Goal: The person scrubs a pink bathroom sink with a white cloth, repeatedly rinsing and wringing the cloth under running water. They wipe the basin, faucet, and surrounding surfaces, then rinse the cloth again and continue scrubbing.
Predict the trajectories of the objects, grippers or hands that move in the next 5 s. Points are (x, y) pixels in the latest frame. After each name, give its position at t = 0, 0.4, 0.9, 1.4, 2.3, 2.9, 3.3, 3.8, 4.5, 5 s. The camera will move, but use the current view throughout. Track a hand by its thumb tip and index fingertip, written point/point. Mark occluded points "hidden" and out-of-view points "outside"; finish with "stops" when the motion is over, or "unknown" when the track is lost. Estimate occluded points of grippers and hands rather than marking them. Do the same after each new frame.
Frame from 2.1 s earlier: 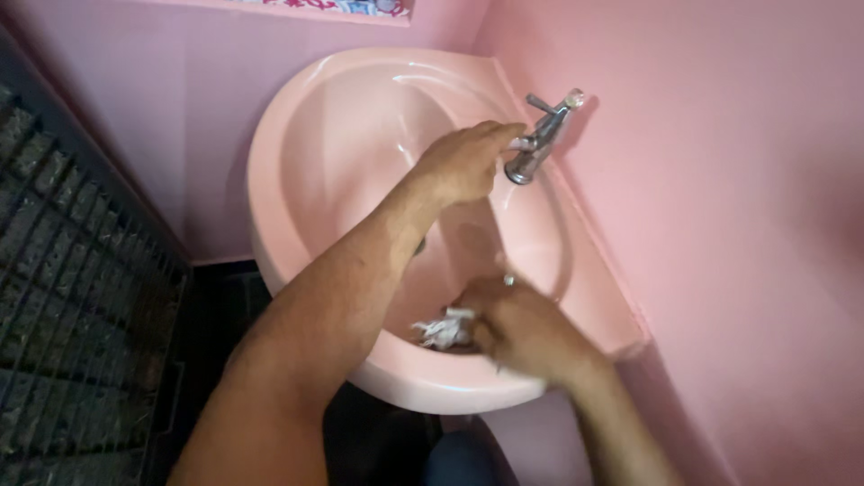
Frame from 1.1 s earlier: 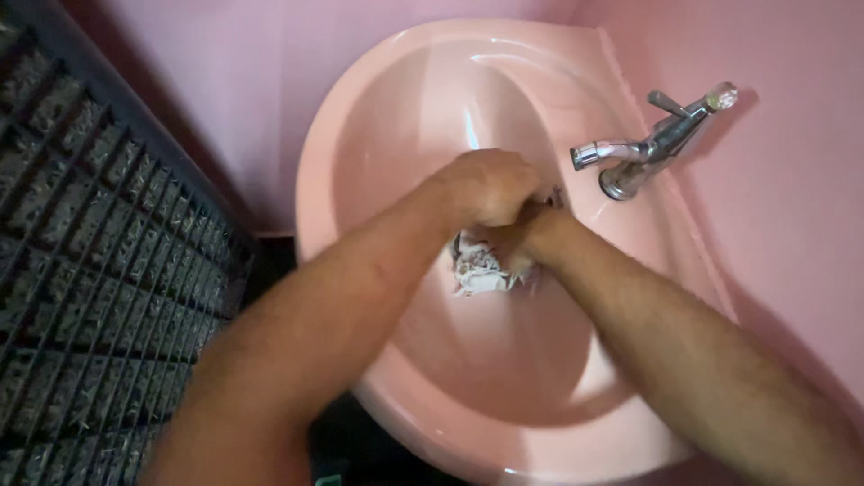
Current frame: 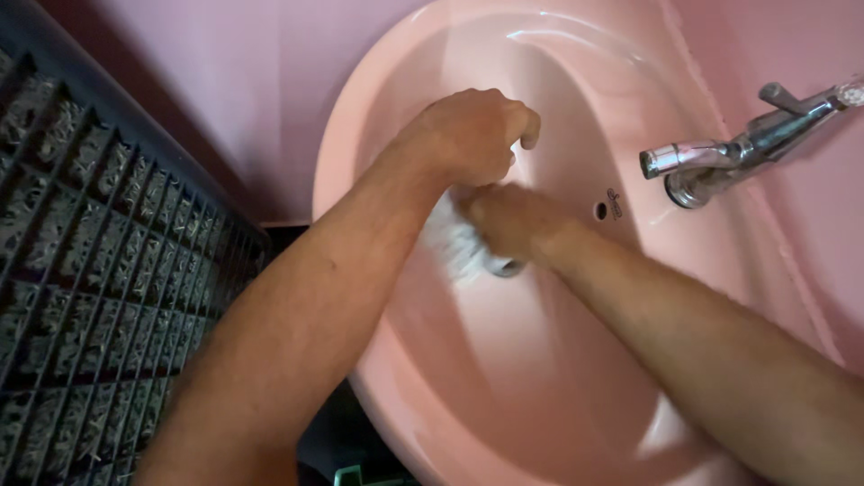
white cloth: (459, 243) (429, 274) (431, 260) (486, 184) (519, 260) (488, 187) (494, 223) (483, 129) (474, 171) (459, 184)
left hand: (491, 157)/(522, 142) (486, 151)/(523, 140) (482, 142)/(522, 130) (469, 127)/(493, 108) (459, 131)/(479, 120) (472, 141)/(482, 133) (498, 167)/(502, 138) (466, 140)/(469, 119) (474, 139)/(482, 117) (461, 148)/(462, 137)
right hand: (486, 238)/(460, 206) (446, 280)/(416, 257) (420, 268)/(397, 246) (511, 177)/(499, 160) (526, 193)/(521, 176) (513, 159)/(501, 143) (511, 179)/(495, 169) (514, 127)/(510, 86) (506, 197)/(501, 124) (483, 216)/(476, 161)

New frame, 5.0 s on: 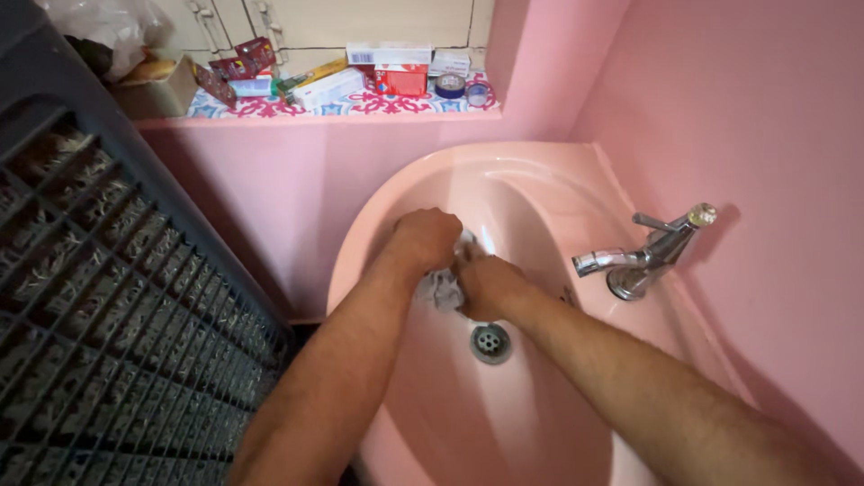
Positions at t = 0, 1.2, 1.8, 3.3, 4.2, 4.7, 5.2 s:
white cloth: (443, 283) (501, 165) (477, 166) (530, 156) (444, 266) (459, 290) (498, 354)
left hand: (440, 256)/(442, 247) (454, 239)/(468, 207) (467, 244)/(469, 195) (470, 248)/(471, 184) (443, 244)/(446, 216) (448, 235)/(455, 221) (460, 238)/(462, 218)
right hand: (464, 309)/(456, 264) (492, 253)/(490, 190) (487, 250)/(478, 202) (513, 225)/(527, 184) (461, 285)/(449, 235) (541, 263)/(531, 250) (548, 248)/(541, 236)

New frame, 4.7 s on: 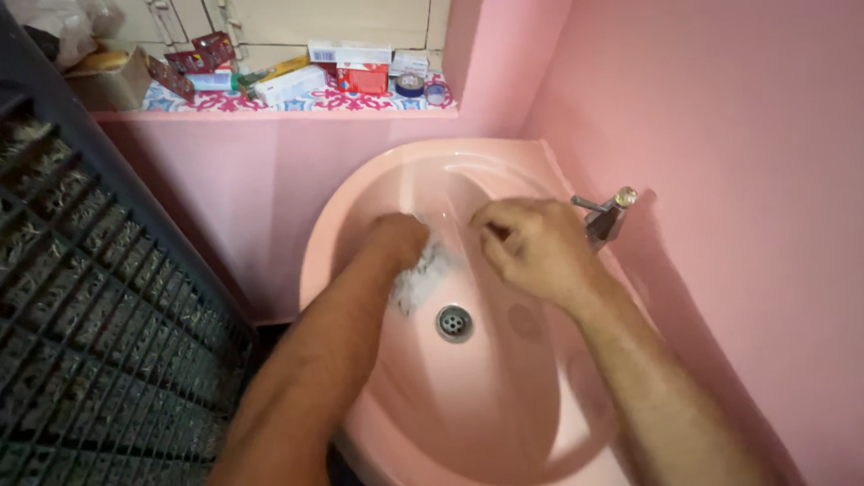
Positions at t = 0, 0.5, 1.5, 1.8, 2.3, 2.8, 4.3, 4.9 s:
white cloth: (421, 275) (460, 334) (432, 425) (401, 385) (411, 409) (436, 447) hidden (463, 394)
left hand: (410, 223)/(416, 211) (421, 226)/(423, 207) (415, 412)/(383, 398) (406, 341)/(405, 302) (436, 348)/(403, 305) (457, 413)/(437, 380) (467, 413)/(442, 374) (465, 359)/(436, 322)
right hand: (488, 236)/(480, 225) (492, 221)/(486, 209) (456, 335)/(434, 307) (401, 375)/(400, 359) (400, 396)/(396, 388) (433, 444)/(436, 430) (468, 443)/(479, 427) (478, 440)/(478, 420)

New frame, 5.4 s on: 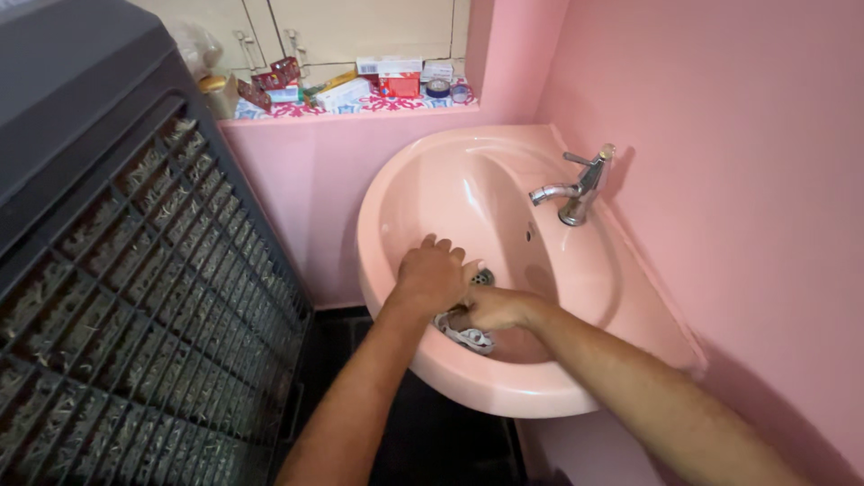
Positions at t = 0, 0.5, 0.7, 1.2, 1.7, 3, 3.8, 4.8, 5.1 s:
white cloth: (464, 333) (490, 324) (462, 323) (485, 306) (443, 325) (529, 327) (551, 308) (467, 293) (420, 318)
left hand: (479, 265)/(456, 259) (455, 279)/(452, 264) (451, 285)/(454, 259) (442, 269)/(445, 254) (464, 254)/(446, 244) (528, 265)/(537, 224) (571, 259)/(545, 205) (559, 265)/(539, 215) (549, 277)/(530, 227)
right hand: (450, 327)/(442, 321) (490, 320)/(474, 309) (451, 315)/(440, 297) (493, 308)/(486, 293) (448, 322)/(445, 318) (506, 357)/(510, 346) (568, 319)/(558, 280) (480, 312)/(465, 283) (435, 325)/(426, 294)

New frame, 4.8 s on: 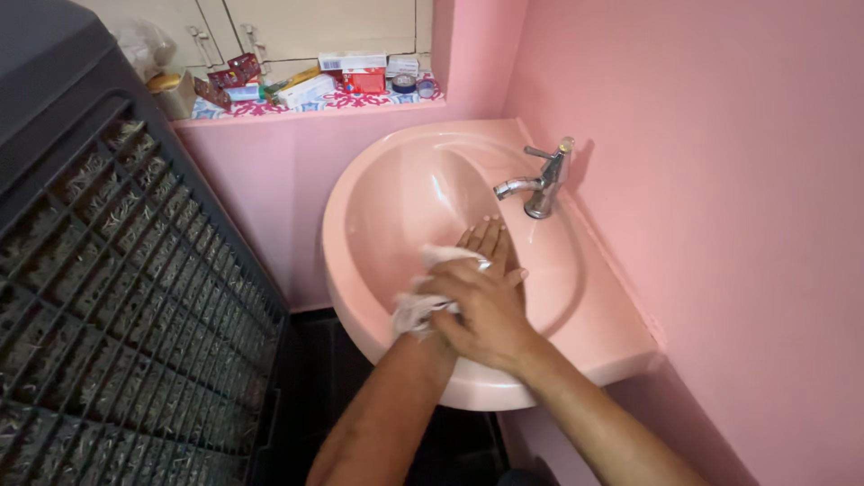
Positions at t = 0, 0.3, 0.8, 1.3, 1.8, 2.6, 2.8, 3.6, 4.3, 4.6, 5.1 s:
white cloth: (427, 297) (379, 324) (496, 245) (549, 265) (560, 266) (466, 289) (456, 278) (411, 295) (402, 300) (416, 324) (415, 300)
left hand: (523, 264)/(501, 214) (514, 276)/(494, 226) (463, 270)/(436, 206) (576, 325)/(580, 281) (559, 313)/(565, 299) (480, 310)/(492, 276) (464, 342)/(470, 315) (413, 288)/(409, 266) (407, 309)/(415, 295) (397, 292)/(400, 281) (413, 273)/(411, 269)
right hand: (440, 316)/(425, 287) (395, 331)/(385, 300) (504, 224)/(514, 211) (615, 205)/(604, 202) (620, 196)/(615, 198) (607, 197)/(600, 205) (594, 197)/(590, 203) (573, 199)/(571, 206) (558, 199)/(558, 206) stops

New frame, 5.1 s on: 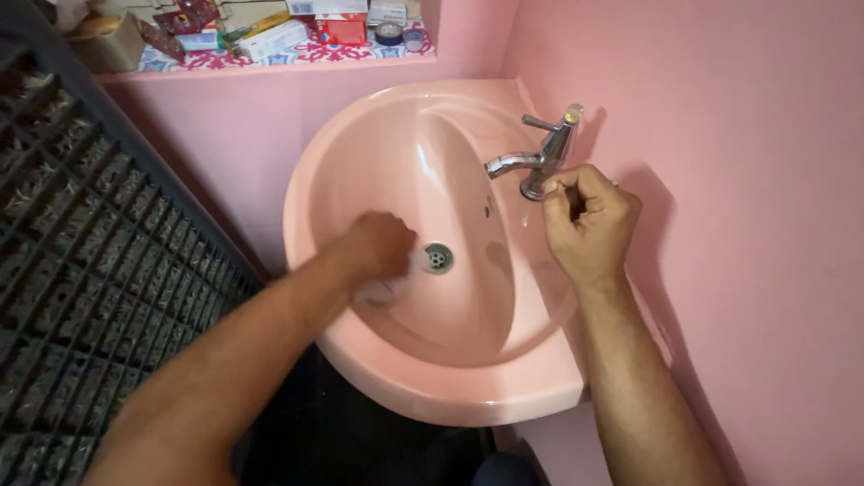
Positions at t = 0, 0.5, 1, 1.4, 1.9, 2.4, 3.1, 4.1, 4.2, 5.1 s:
white cloth: (391, 283) (399, 309) (450, 321) (407, 190) (447, 314) (359, 210) (432, 302) (498, 243) (509, 251) (510, 257)
left hand: (389, 254)/(388, 248) (405, 305)/(402, 285) (444, 336)/(464, 308) (403, 205)/(424, 180) (453, 292)/(472, 257) (349, 219)/(358, 197) (441, 296)/(456, 278) (495, 215)/(486, 215) (480, 224)/(483, 215) (479, 192)/(490, 191)
right hand: (553, 180)/(552, 188) (543, 181)/(542, 190) (542, 185)/(545, 192) (538, 188)/(541, 191) (531, 190)/(534, 189) (532, 195)/(532, 195) (519, 205)/(522, 204) (526, 208)/(533, 196) (507, 270)/(507, 229) (541, 260)/(525, 224)

